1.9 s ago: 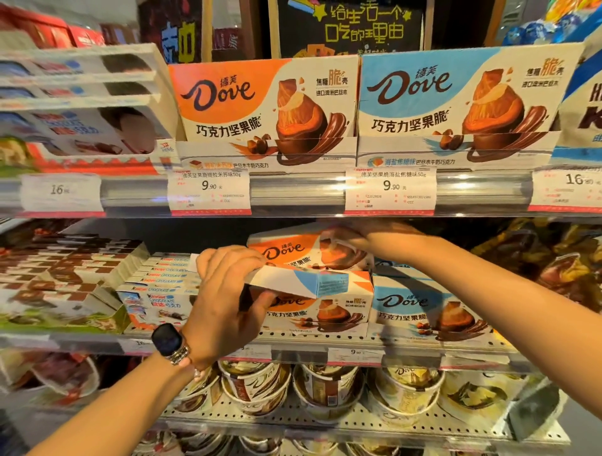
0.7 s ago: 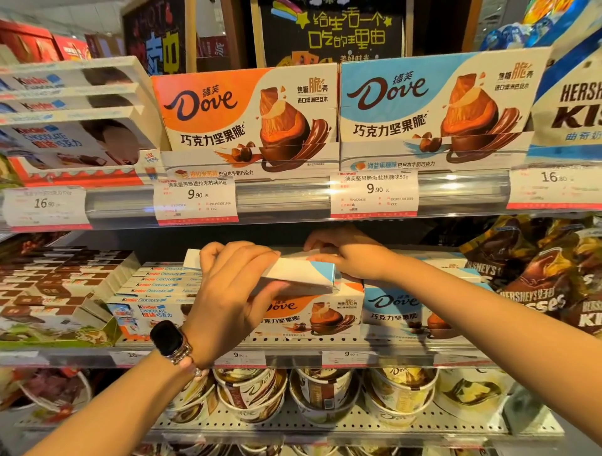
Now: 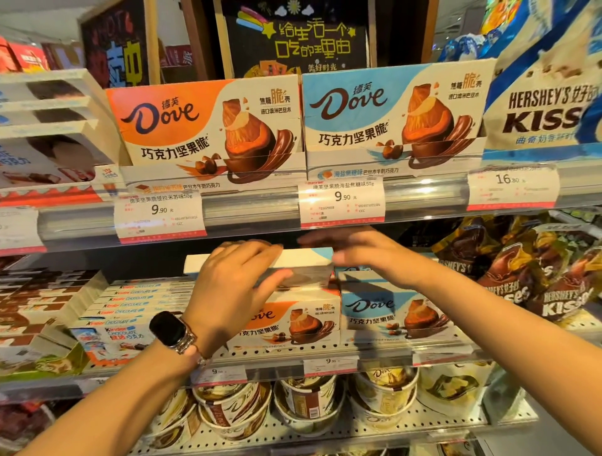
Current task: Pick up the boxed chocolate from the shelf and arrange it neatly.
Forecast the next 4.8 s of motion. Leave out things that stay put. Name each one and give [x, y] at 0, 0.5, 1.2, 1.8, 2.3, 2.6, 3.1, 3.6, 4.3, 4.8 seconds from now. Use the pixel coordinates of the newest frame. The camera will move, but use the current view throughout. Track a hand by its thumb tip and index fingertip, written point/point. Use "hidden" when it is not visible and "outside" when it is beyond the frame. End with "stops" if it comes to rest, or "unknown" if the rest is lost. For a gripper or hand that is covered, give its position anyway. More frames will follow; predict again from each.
blue Dove chocolate box: [262, 265] [327, 253] [395, 239] [388, 267] [381, 265] [377, 258] stops
blue Dove chocolate box: hidden hidden hidden hidden hidden hidden hidden hidden [331, 249] [404, 270]
left hand: [289, 269]/[278, 249] [303, 261]/[304, 238] [357, 306]/[345, 273] [355, 312]/[344, 277] [357, 309]/[354, 262] [330, 319]/[317, 262] [323, 314]/[319, 260] [322, 311]/[318, 259] [331, 315]/[329, 279] [358, 299]/[355, 275]
right hand: [321, 263]/[301, 241] [355, 238]/[348, 225] [436, 235]/[425, 217] [427, 267]/[415, 250] [423, 275]/[411, 269] [407, 251]/[408, 261] [313, 256]/[306, 256] [299, 260]/[301, 262] [382, 252]/[371, 235] [471, 259]/[447, 248]

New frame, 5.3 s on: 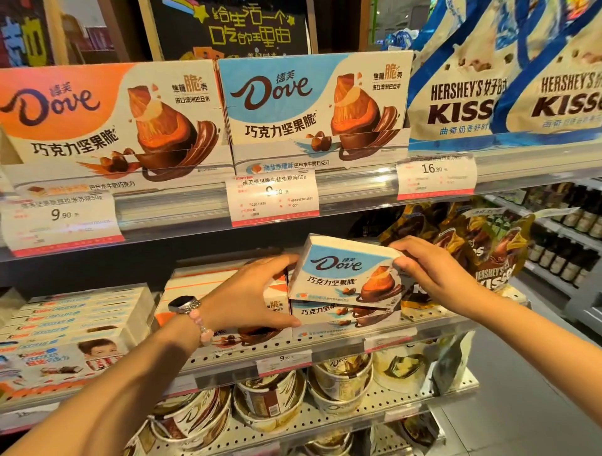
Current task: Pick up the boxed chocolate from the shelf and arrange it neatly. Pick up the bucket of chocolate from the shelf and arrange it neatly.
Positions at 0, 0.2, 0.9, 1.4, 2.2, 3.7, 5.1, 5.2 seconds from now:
blue Dove chocolate box: [348, 274] [350, 274] [349, 290] [344, 304] [346, 305] stops
left hand: [303, 318]/[307, 255] [298, 307]/[307, 258] [311, 289]/[315, 262] [306, 300]/[309, 276] [299, 298]/[304, 269] [279, 324]/[278, 302] [297, 392]/[241, 378] [298, 391]/[243, 380]
right hand: [399, 254]/[379, 250] [401, 257]/[381, 251] [389, 264]/[369, 254] [373, 297]/[363, 274] [372, 291]/[356, 273] [356, 314]/[348, 297] [330, 400]/[356, 350] [330, 399]/[355, 350]

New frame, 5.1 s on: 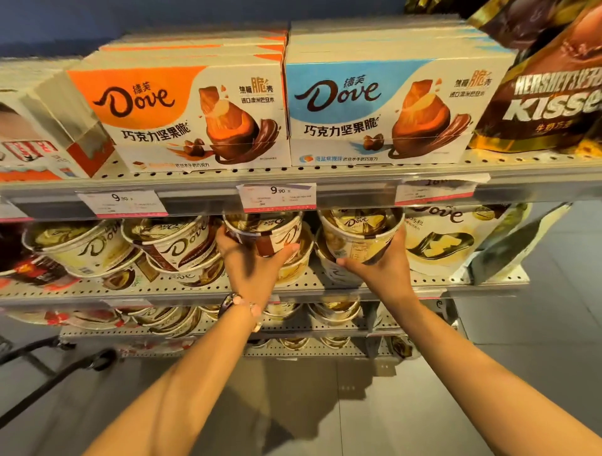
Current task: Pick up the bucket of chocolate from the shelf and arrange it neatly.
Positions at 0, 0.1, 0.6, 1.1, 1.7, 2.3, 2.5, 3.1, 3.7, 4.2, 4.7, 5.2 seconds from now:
left hand: [298, 247]/[237, 224] [299, 245]/[239, 227] [284, 255]/[250, 215] [297, 251]/[238, 224] [291, 252]/[230, 221] [283, 245]/[236, 218] [277, 249]/[236, 218] [283, 248]/[226, 222] [281, 252]/[226, 242] [264, 261]/[242, 246] [265, 261]/[247, 240] [295, 282]/[294, 284]
right hand: [337, 261]/[382, 215] [338, 261]/[381, 215] [344, 259]/[382, 221] [339, 254]/[388, 212] [338, 259]/[383, 216] [363, 248]/[395, 219] [370, 256]/[388, 216] [347, 252]/[393, 213] [373, 259]/[400, 226] [391, 253]/[383, 240] [385, 249]/[378, 238] [415, 277]/[416, 268]

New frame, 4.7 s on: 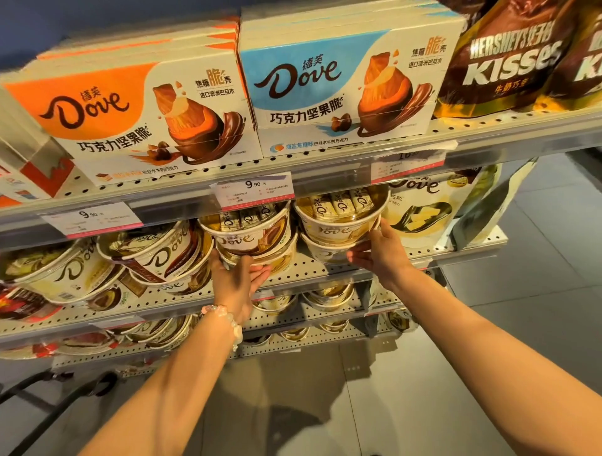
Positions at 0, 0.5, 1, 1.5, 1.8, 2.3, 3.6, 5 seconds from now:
white Dove chocolate pouch: [489, 207] [489, 207] [489, 207] [487, 202] [481, 204] [490, 201] [499, 200] hidden
left hand: [253, 258]/[231, 240] [286, 274]/[285, 276] [443, 238]/[379, 218] [454, 226]/[372, 202] [441, 228]/[372, 206] [438, 229]/[376, 217] [439, 245]/[385, 229] [174, 262]/[124, 242]
right hand: [369, 229]/[361, 219] [401, 251]/[401, 243] [499, 234]/[536, 192] [488, 228]/[510, 171] [479, 226]/[513, 171] [472, 225]/[507, 188] [477, 224]/[531, 198] [178, 274]/[194, 240]

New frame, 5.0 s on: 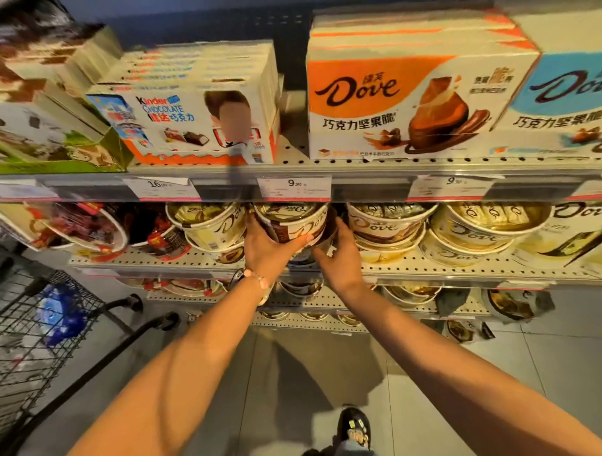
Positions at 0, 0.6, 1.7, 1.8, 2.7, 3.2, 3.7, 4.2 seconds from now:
cream Dove chocolate tub: [222, 251] [222, 251] [222, 251] [222, 251] [222, 251] [220, 241] [205, 250] [206, 251]
left hand: [312, 235]/[263, 207] [305, 239]/[256, 205] [309, 229]/[263, 206] [304, 231]/[263, 204] [229, 237]/[189, 231] [217, 228]/[170, 198] [202, 236]/[198, 206] [215, 234]/[220, 215]
right hand: [312, 247]/[328, 217] [320, 238]/[329, 241] [323, 241]/[320, 232] [322, 240]/[319, 231] [272, 251]/[268, 258] [243, 240]/[241, 240] [248, 238]/[244, 235] [236, 243]/[239, 236]

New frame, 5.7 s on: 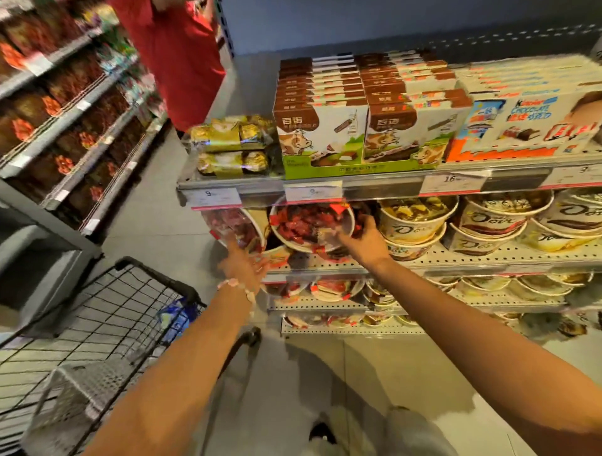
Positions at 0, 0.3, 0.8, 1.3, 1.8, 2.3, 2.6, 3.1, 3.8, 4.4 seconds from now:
dark tub of red-wrapped chocolates: [310, 224] [310, 223] [328, 222] [327, 217] [333, 219] [331, 217] [329, 217] [333, 217] [337, 220] [337, 220]
white tub of red-wrapped chocolates: [235, 230] [239, 231] [251, 234] [261, 225] [256, 225] [248, 223] [246, 224] [252, 223] [263, 226] [263, 226]
left hand: [227, 232]/[246, 241] [233, 222]/[228, 234] [241, 240]/[232, 239] [247, 214]/[229, 198] [269, 247]/[231, 208] [269, 228]/[224, 204] [266, 236]/[226, 209] [272, 236]/[234, 209] [296, 271]/[288, 272] [385, 118]/[367, 73]
right hand: [333, 233]/[356, 220] [329, 231]/[346, 212] [350, 216]/[352, 215] [349, 197]/[347, 200] [352, 237]/[360, 212] [322, 225]/[355, 199] [322, 232]/[355, 202] [324, 233]/[358, 203] [356, 257]/[353, 246] [405, 106]/[398, 72]

